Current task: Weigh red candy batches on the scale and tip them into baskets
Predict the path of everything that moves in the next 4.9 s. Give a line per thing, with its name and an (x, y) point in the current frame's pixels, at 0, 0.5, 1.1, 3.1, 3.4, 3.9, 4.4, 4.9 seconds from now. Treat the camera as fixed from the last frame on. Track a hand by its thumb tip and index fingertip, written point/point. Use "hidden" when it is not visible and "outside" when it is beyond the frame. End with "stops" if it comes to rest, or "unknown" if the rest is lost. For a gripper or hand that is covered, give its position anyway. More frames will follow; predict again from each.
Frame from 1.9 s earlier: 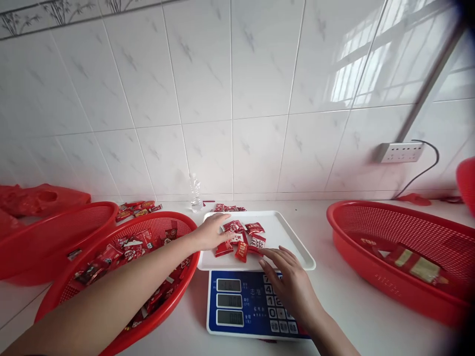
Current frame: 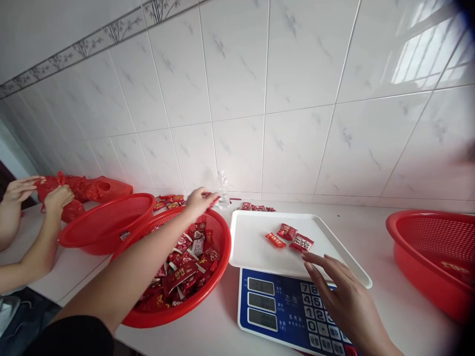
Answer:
bunch of three red candies: (289, 238) (289, 238) (300, 239) hidden hidden hidden hidden hidden
square red candy packet: hidden hidden hidden hidden hidden hidden (177, 225) (276, 254)
left hand: (220, 193)/(213, 199) (139, 197)/(133, 199) (311, 250)/(301, 222) unknown
right hand: (308, 269)/(302, 260) (305, 267)/(299, 258) (323, 260)/(313, 251) (316, 267)/(307, 259) (316, 266)/(305, 259) (316, 267)/(304, 260) (314, 267)/(303, 261) (311, 269)/(306, 250)

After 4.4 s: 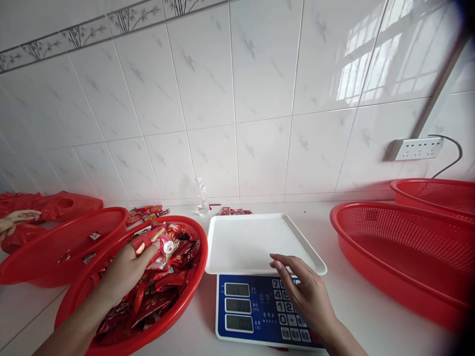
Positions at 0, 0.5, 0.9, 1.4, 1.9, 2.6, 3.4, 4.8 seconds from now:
square red candy packet: (147, 240) (247, 257) (242, 235) stops
red and gold candy packet: hidden (274, 257) (272, 253) (270, 246) (268, 239) stops
dark red candy packet: hidden hidden hidden hidden hidden (192, 225) (232, 246) (222, 240)
left hand: (157, 242)/(160, 239) (257, 259)/(256, 254) (244, 262)/(250, 254) (252, 292)/(259, 292) (240, 310)/(248, 300) (237, 293)/(243, 286) (234, 260)/(234, 243) (256, 284)/(256, 266)
right hand: (277, 264)/(269, 259) (275, 266)/(270, 248) (277, 257)/(271, 244) (261, 258)/(255, 246) (203, 258)/(195, 238) (203, 230)/(200, 229) (278, 245)/(269, 235) (185, 279)/(180, 264)

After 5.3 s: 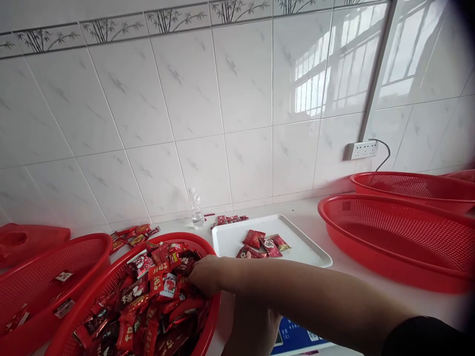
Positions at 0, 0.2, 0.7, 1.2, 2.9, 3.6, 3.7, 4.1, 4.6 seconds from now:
dark red and white candy packet: hidden hidden (226, 235) (271, 254) hidden (266, 255) (262, 252) (266, 233) (286, 213)
right hand: (208, 291)/(201, 293) (204, 288)/(198, 291) (232, 234)/(227, 237) (282, 262)/(276, 265) unknown

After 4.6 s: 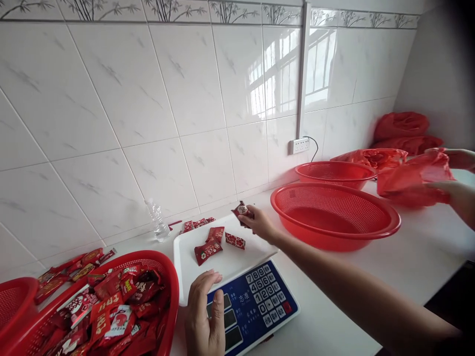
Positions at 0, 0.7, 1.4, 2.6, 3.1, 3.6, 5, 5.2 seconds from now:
dark red and white candy packet: (242, 212) (293, 213) stops
pair of dark red candies: hidden hidden hidden hidden hidden (140, 282) (199, 250) (199, 250)
bunch of red wrapped candies: hidden hidden hidden hidden hidden hidden (125, 284) (172, 255)
left hand: (215, 292)/(218, 275) (218, 294)/(221, 278) (218, 294)/(223, 281) (231, 300)/(237, 294) outside/(241, 329) (233, 341)/(241, 323) (241, 336)/(247, 326) (244, 333)/(250, 326)
right hand: (240, 216)/(242, 217) (248, 229)/(246, 212) (204, 254)/(206, 246) (265, 218)/(265, 206) (151, 312)/(126, 297) (146, 283)/(136, 283) (145, 288)/(130, 278) (197, 258)/(180, 243)

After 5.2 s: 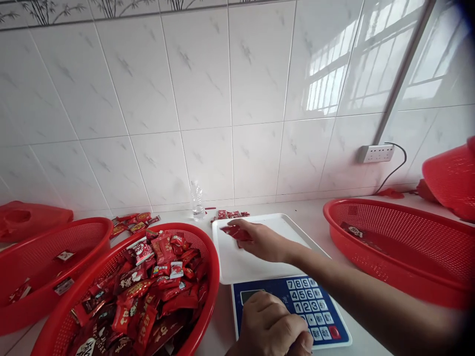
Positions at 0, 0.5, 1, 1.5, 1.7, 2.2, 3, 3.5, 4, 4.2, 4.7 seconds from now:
bunch of red wrapped candies: (236, 232) (241, 244) stops
orange-red wrapped candy: hidden hidden hidden hidden (219, 236) (244, 243) (284, 253) (287, 251) (243, 243) hidden hidden
left hand: (300, 333)/(307, 329) (307, 333)/(312, 329) (306, 351)/(307, 341) (312, 349)/(313, 343) (313, 345)/(313, 341) (313, 343)/(317, 339) (317, 340)/(320, 341) (307, 325)/(314, 327) (318, 342)/(320, 341) (312, 334)/(315, 332) (310, 329)/(316, 329)
right hand: (241, 244)/(227, 225) (251, 255)/(242, 235) (195, 276)/(179, 265) (191, 257)/(187, 251) (214, 244)/(212, 241) (244, 255)/(237, 235) (287, 257)/(277, 234) (286, 252)/(275, 236) (250, 248)/(244, 238) (244, 240)/(235, 223) (279, 243)/(271, 233)

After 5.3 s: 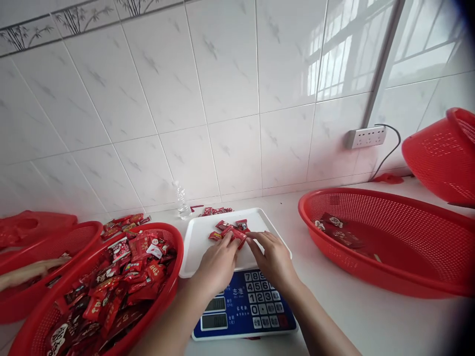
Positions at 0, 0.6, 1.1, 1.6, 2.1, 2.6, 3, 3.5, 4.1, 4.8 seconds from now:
bunch of red wrapped candies: (231, 232) (228, 243) (228, 243) (228, 243) (228, 243) (228, 243) (239, 244) (238, 242) (206, 236) (231, 239)
orange-red wrapped candy: hidden hidden hidden (234, 245) (232, 247) (231, 247) (234, 245) (243, 234) stops
left hand: (234, 254)/(241, 241) (250, 240)/(243, 225) (230, 258)/(223, 226) (183, 237)/(186, 238) (165, 260)/(170, 253) (177, 239)/(182, 229) (243, 262)/(243, 233) (240, 240)/(239, 233) (203, 235)/(211, 227) (228, 243)/(234, 229)
right hand: (249, 237)/(242, 237) (260, 233)/(255, 232) (248, 244)/(243, 240) (245, 248)/(241, 244) (244, 251)/(240, 245) (243, 250)/(239, 246) (245, 245)/(240, 243) (246, 243)/(242, 242) (246, 245)/(241, 244) (254, 235)/(252, 236)

